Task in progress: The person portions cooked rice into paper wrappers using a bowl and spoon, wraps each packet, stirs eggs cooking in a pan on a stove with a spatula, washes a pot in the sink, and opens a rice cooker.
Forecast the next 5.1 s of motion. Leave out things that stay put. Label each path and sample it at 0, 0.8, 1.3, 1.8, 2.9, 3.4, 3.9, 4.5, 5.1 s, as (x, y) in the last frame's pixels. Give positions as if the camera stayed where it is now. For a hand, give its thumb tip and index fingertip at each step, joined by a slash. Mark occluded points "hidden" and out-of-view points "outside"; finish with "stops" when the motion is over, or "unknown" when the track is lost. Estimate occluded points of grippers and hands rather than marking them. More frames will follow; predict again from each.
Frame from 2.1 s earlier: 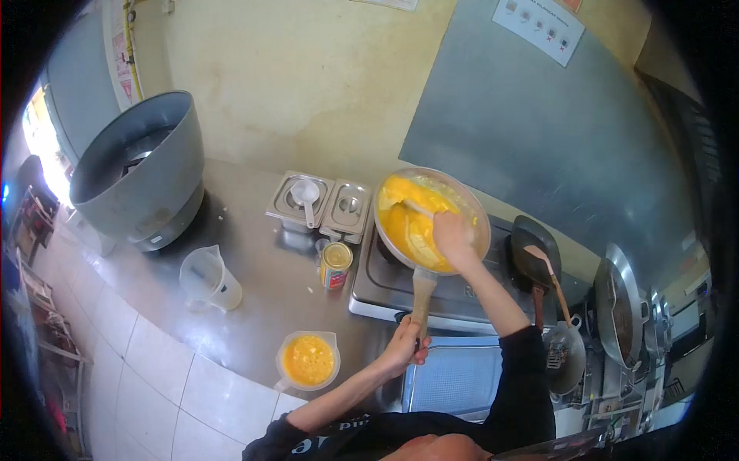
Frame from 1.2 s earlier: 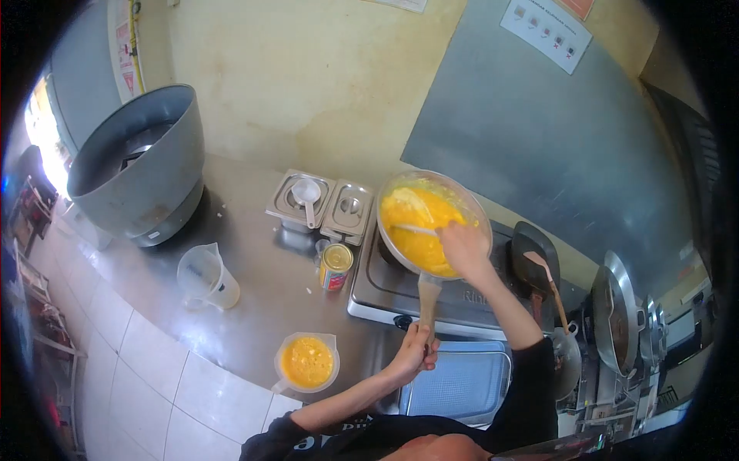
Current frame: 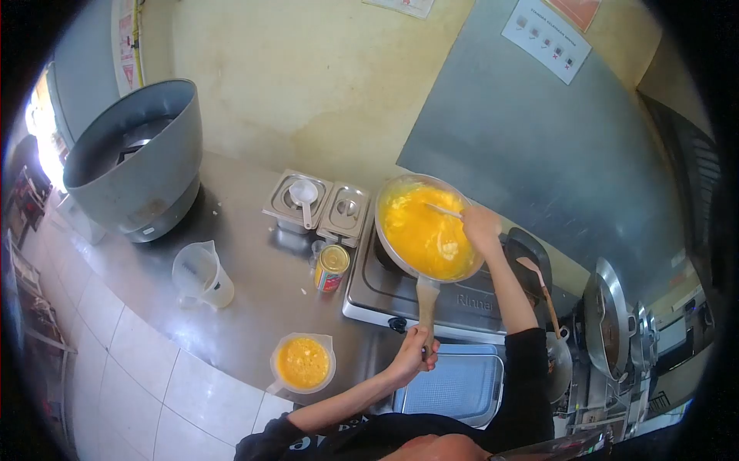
white spatula: (447, 212) (424, 251) (455, 228) (435, 265) (455, 272) (461, 208) (457, 199) (474, 241) (414, 202)
right hand: (467, 218)/(469, 221) (448, 260)/(443, 254) (473, 224)/(475, 227) (461, 278)/(462, 280) (483, 274)/(474, 267) (478, 225)/(479, 222) (481, 212)/(481, 205) (501, 241)/(497, 233) (439, 194)/(434, 187)

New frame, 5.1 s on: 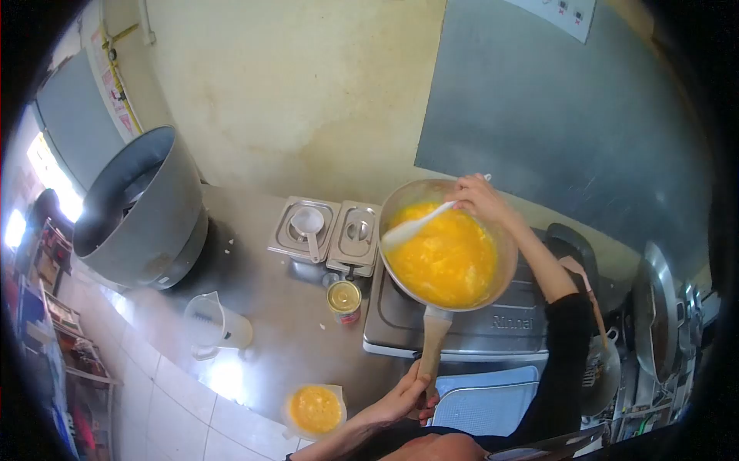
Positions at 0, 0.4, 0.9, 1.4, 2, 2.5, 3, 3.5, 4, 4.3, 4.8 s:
white spatula: (427, 219) (501, 209) (427, 214) (487, 301) (477, 230) (451, 283) (470, 235) (499, 272) (476, 240) (477, 282) (477, 282)
left hand: (431, 373)/(439, 367) (435, 373)/(444, 370) (430, 371)/(439, 364) (426, 369)/(434, 355) (423, 365)/(434, 356) (429, 364)/(437, 352) (434, 362)/(442, 349) (436, 367)/(443, 355) (441, 364)/(444, 351) (415, 390)/(418, 396) (426, 360)/(421, 363)
right hand: (456, 206)/(449, 197) (526, 220)/(524, 209) (451, 202)/(440, 201) (529, 315)/(526, 309) (496, 229)/(498, 230) (478, 304)/(483, 302) (486, 243)/(490, 244) (521, 272)/(518, 269) (504, 253)/(499, 248) (539, 348)/(536, 336) (541, 404)/(548, 390)

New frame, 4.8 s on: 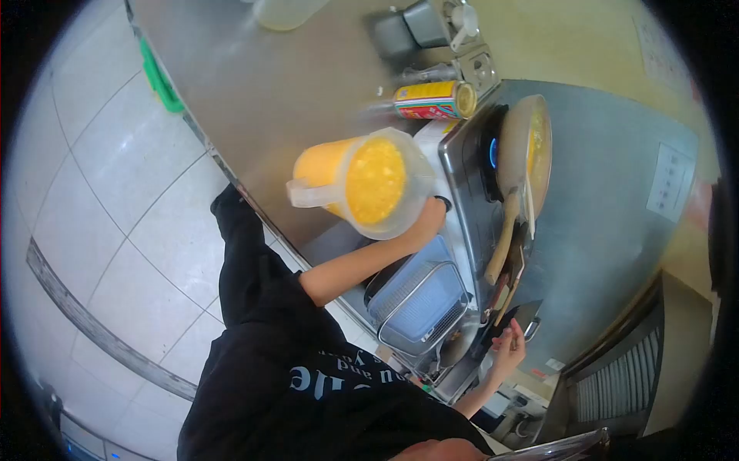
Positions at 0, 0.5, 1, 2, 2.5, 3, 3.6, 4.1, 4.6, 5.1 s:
left hand: (443, 216)/(433, 214) (363, 355)/(368, 337) unknown
right hand: (510, 328)/(513, 320) (420, 373)/(417, 373) unknown

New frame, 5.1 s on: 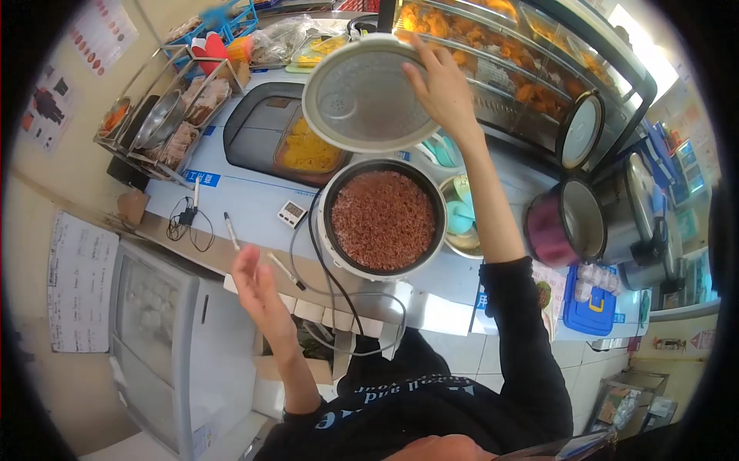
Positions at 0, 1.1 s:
patterned rice cooker with white lid: (381, 219) (408, 239)
left hand: (264, 266)/(250, 249) (423, 310)/(412, 300)
right hand: (409, 65)/(413, 41) (546, 278)/(545, 266)

